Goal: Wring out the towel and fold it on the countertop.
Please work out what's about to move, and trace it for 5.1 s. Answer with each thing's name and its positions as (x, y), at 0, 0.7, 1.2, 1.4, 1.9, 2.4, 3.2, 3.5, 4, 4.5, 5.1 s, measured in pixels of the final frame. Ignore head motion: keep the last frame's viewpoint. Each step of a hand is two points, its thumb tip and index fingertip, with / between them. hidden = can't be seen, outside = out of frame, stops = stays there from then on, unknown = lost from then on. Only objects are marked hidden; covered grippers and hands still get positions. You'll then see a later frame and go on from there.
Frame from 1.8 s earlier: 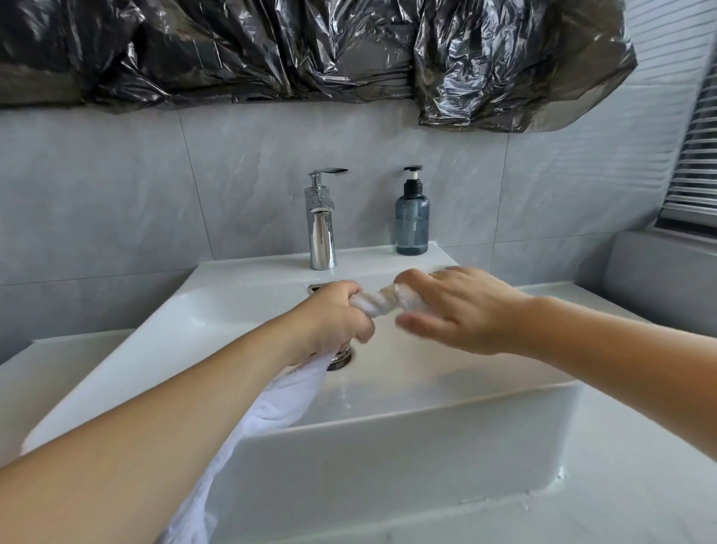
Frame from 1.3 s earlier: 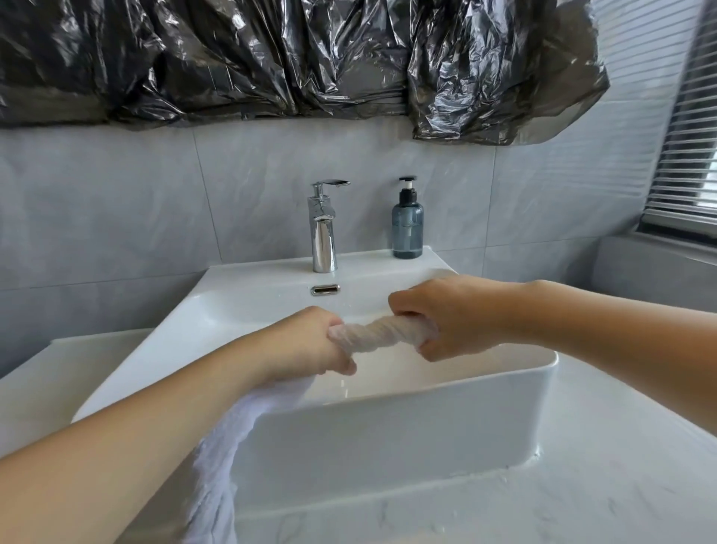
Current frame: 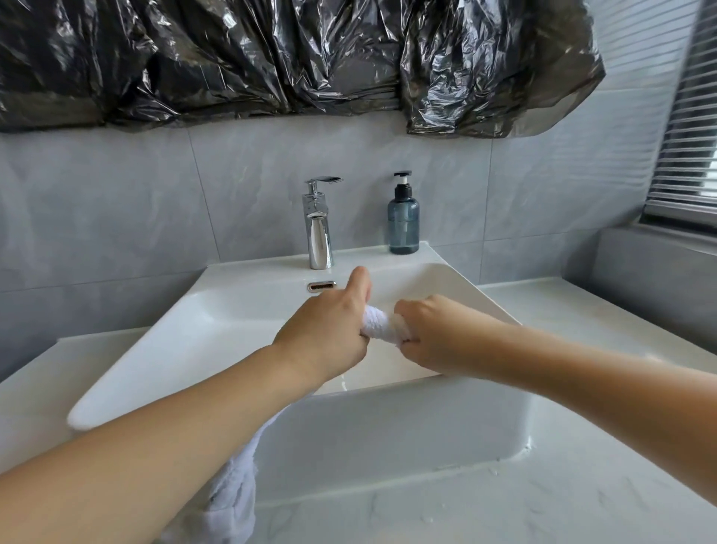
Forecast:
wet white towel: (379, 323) (353, 315) (321, 332) (324, 324) (327, 320) (291, 335) (336, 302) (342, 306) (330, 288) (318, 290) (323, 297)
left hand: (350, 322)/(359, 301) (335, 329)/(336, 315) (298, 370)/(287, 334) (317, 350)/(314, 349) (280, 340)/(277, 324) (273, 341)/(267, 356) (323, 315)/(332, 320) (349, 319)/(345, 325) (292, 272)/(292, 266) (273, 273)/(272, 255) (270, 252)/(252, 249)
right hand: (405, 335)/(414, 333) (364, 333)/(374, 344) (359, 358)/(340, 347) (357, 329)/(349, 311) (349, 334)/(350, 306) (313, 340)/(318, 309) (351, 296)/(325, 270) (354, 306)/(354, 300) (346, 279)/(382, 295) (333, 321)/(336, 299) (338, 310)/(357, 316)

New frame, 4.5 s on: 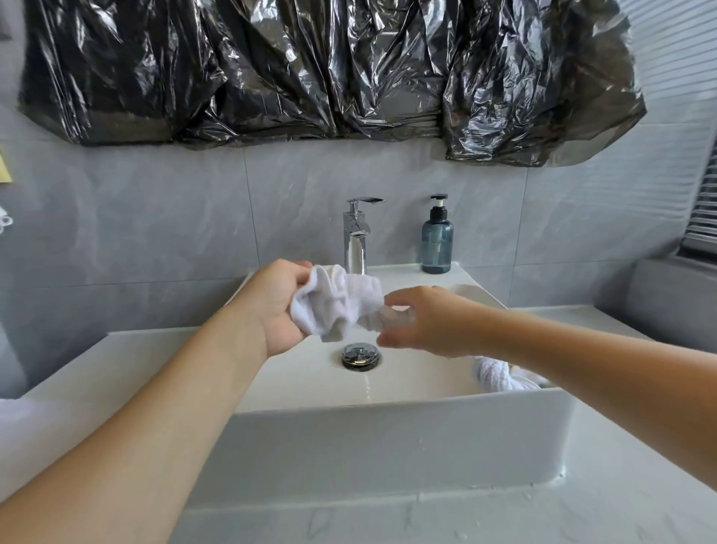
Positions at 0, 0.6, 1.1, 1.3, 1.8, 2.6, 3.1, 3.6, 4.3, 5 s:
wet white towel: (364, 305) (367, 312) (371, 320) (368, 317) (386, 304) (394, 302) (392, 308) (375, 347) (402, 365) (435, 338)
left hand: (325, 287)/(326, 270) (321, 267)/(302, 262) (313, 311)/(371, 266) (310, 316)/(370, 258) (336, 290)/(356, 278) (374, 321)/(365, 336) (380, 332)/(386, 347) (344, 340)/(331, 328) (349, 318)/(351, 339) (393, 341)/(391, 318)
right hand: (376, 335)/(377, 314) (382, 325)/(399, 332) (375, 333)/(402, 340) (376, 331)/(401, 335) (394, 323)/(408, 326) (399, 300)/(404, 295) (402, 305)/(407, 287) (405, 344)/(388, 323) (396, 368)/(385, 360) (433, 337)/(418, 347)

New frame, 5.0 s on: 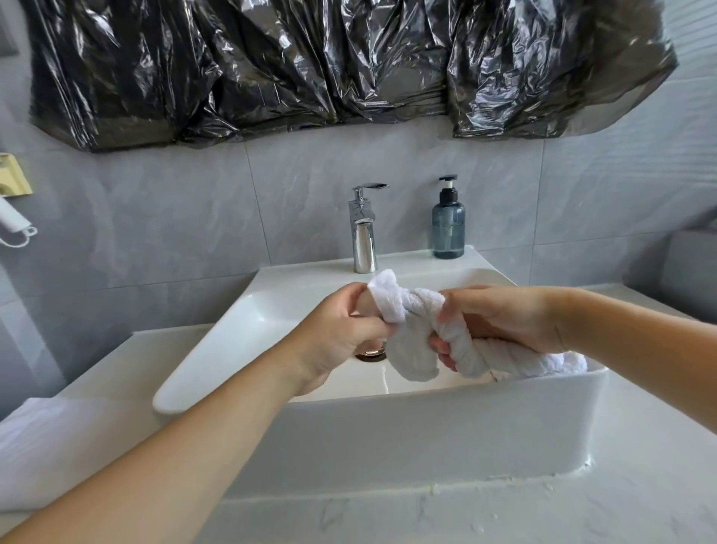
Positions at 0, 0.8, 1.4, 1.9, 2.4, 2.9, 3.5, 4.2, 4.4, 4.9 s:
wet white towel: (443, 325) (470, 323) (452, 313) (425, 323) (416, 313) (455, 320) (416, 332) (411, 334) (413, 323) (438, 301)
left hand: (398, 331)/(396, 307) (406, 343)/(433, 263) (391, 290)/(416, 277) (375, 344)/(393, 341) (380, 310)/(364, 293) (398, 330)/(422, 278) (369, 321)/(376, 319) (390, 385)/(378, 373) (394, 369)/(406, 364) (392, 299)/(389, 273)
right hand: (439, 325)/(426, 335) (447, 291)/(430, 318) (463, 363)/(460, 359) (432, 350)/(433, 337) (427, 308)/(434, 328) (449, 293)/(439, 315) (406, 377)/(393, 363) (411, 343)/(406, 326) (404, 337)/(418, 318) (479, 347)/(487, 337)

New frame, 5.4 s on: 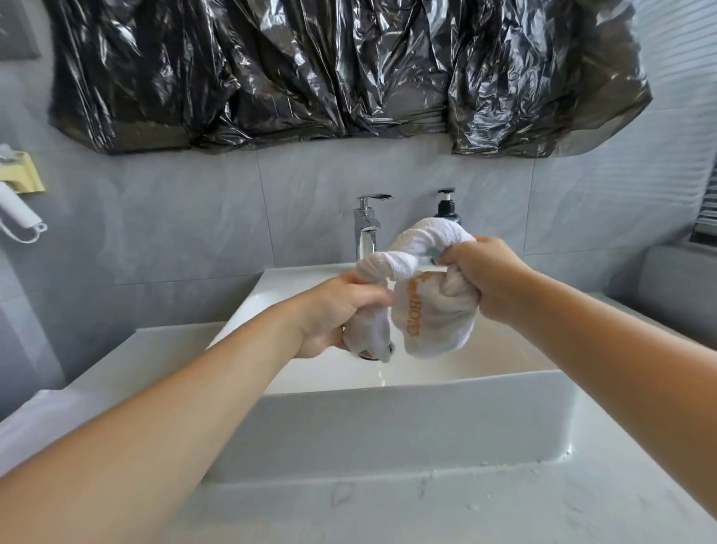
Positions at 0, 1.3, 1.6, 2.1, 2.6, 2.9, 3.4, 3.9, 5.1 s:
wet white towel: (420, 258) (433, 299) (448, 307) (457, 313) (412, 285) (410, 300) (423, 306) (408, 274) (409, 277)
left hand: (398, 299)/(401, 291) (435, 359)/(422, 336) (412, 342)/(410, 327) (401, 253)/(425, 245) (382, 308)/(397, 292) (375, 311)/(382, 300) (399, 231)/(419, 224) (399, 222)/(415, 220) (406, 282)/(415, 289)
right hand: (438, 264)/(437, 255) (476, 287)/(467, 250) (508, 274)/(479, 248) (463, 301)/(417, 361) (443, 292)/(444, 277) (424, 326)/(431, 293) (435, 308)/(385, 304) (395, 301)/(387, 294) (425, 278)/(421, 258)

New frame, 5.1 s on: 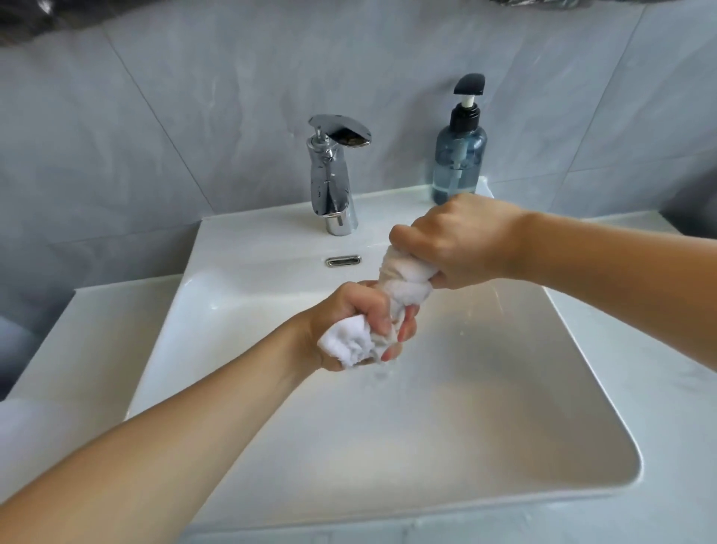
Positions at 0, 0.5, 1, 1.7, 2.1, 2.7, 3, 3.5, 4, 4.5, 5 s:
wet white towel: (398, 289) (420, 261) (259, 250) outside (42, 351) (36, 331) outside (109, 350) (111, 343) (143, 332) (123, 306)
left hand: (389, 333)/(405, 323) (432, 290)/(392, 252) (189, 217)/(186, 214) outside (41, 306)/(57, 306) (38, 312)/(32, 308) outside (73, 324)/(76, 332) (104, 313)/(118, 327) (110, 327)/(111, 322) (92, 313)/(90, 334)
right hand: (423, 268)/(417, 240) (455, 269)/(443, 227) (240, 217)/(254, 269) outside (70, 270)/(75, 283) (56, 255)/(61, 243) (81, 227)/(37, 217) (136, 299)/(164, 305) (156, 293)/(141, 295) (176, 266)/(192, 271) (156, 300)/(152, 308)

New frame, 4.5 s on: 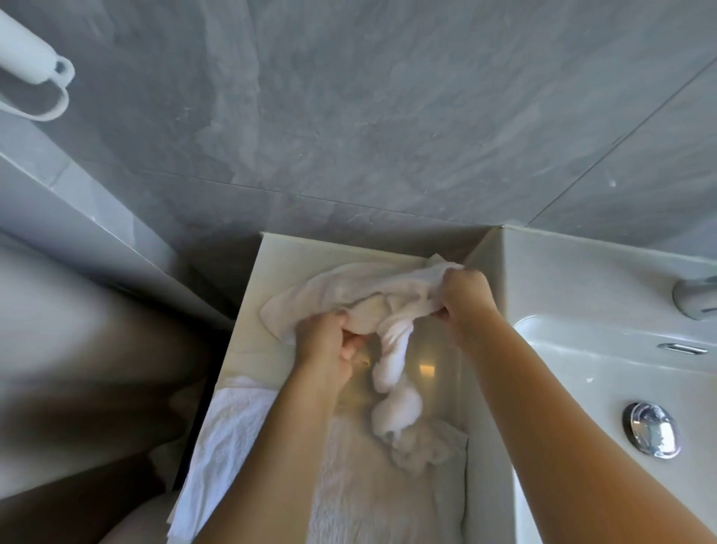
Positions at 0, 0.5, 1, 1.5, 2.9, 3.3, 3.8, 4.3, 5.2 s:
wet white towel: (390, 337) (364, 296) (368, 287) (367, 276) (371, 294) (369, 297) (368, 297) (366, 291) (356, 313)
left hand: (345, 317)/(347, 310) (320, 290)/(319, 317) (330, 265)/(338, 265) (331, 250)/(331, 249) (303, 281)/(299, 259) (344, 286)/(332, 312) (358, 310)/(343, 297) (338, 289)/(306, 315) (305, 324)/(281, 284)
right hand: (442, 269)/(439, 270) (413, 305)/(405, 313) (416, 288)/(416, 291) (431, 259)/(413, 271) (445, 315)/(428, 283) (392, 308)/(387, 335) (383, 327)/(379, 331) (406, 301)/(409, 309) (384, 356)/(390, 309)

